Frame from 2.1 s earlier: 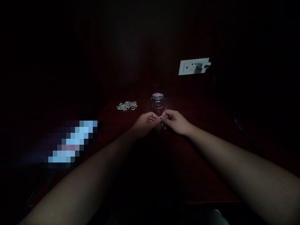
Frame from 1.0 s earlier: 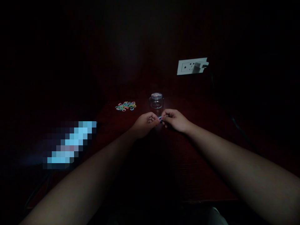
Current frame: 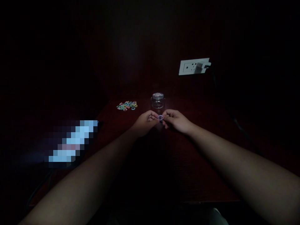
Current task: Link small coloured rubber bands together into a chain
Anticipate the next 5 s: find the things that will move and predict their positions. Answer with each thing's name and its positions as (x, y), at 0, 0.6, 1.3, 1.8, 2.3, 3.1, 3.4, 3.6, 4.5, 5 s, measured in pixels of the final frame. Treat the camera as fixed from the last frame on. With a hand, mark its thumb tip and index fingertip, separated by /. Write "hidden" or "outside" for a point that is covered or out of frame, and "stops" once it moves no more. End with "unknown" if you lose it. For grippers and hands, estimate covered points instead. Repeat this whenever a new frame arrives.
right hand: (162, 117)/(163, 119) (161, 117)/(162, 120) (161, 122)/(159, 118) (160, 121)/(162, 119) (161, 118)/(161, 117) (161, 120)/(161, 119) (160, 121)/(160, 119) (161, 120)/(160, 119) (159, 122)/(162, 120) (159, 124)/(161, 123)

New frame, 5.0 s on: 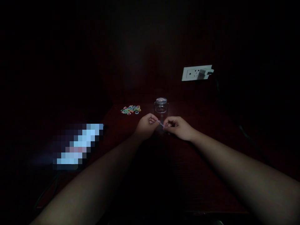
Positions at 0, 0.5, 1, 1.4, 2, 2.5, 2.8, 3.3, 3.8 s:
left hand: (161, 123)/(158, 122) (159, 120)/(157, 120) (163, 127)/(164, 130) (159, 128)/(159, 132) (165, 128)/(166, 130) (166, 128)/(167, 129) (165, 130)/(165, 126) (165, 128)/(163, 125) (165, 127)/(163, 126)
right hand: (163, 130)/(165, 128) (164, 131)/(165, 131) (166, 129)/(172, 129) (170, 129)/(171, 130) (167, 125)/(168, 125) stops

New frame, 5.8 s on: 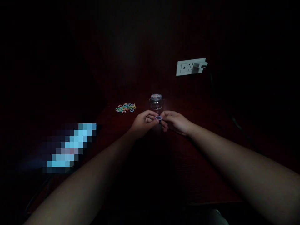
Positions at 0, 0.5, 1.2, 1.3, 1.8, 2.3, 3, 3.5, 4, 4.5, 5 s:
left hand: (160, 121)/(158, 117) (160, 121)/(158, 120) (156, 116)/(156, 116) (154, 115)/(154, 115) (159, 119)/(158, 120) stops

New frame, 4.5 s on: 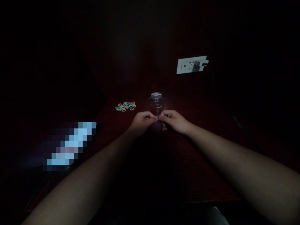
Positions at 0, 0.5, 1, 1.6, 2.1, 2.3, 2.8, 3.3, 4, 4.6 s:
right hand: (158, 118)/(162, 122) (158, 118)/(162, 122) (158, 119)/(162, 122) (157, 118)/(162, 122) (158, 119)/(161, 122) (158, 119)/(161, 122) (157, 122)/(160, 121) (157, 123)/(160, 122) (158, 121)/(160, 122) (162, 115)/(162, 116)

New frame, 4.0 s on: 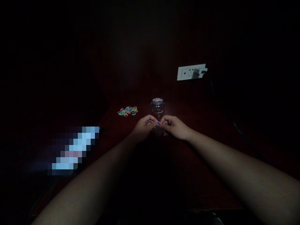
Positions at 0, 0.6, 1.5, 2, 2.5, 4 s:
purple rubber band: (158, 123) (156, 121) (152, 125) hidden hidden (149, 124)
left hand: (158, 123)/(157, 123) (156, 121)/(155, 122) (149, 127)/(151, 125) (156, 133)/(153, 123) (157, 132)/(154, 122) (139, 119)/(131, 117)
right hand: (159, 126)/(161, 127) (163, 120)/(164, 121) (164, 126)/(163, 125) (161, 130)/(158, 121) (162, 132)/(160, 120) (168, 121)/(165, 117)

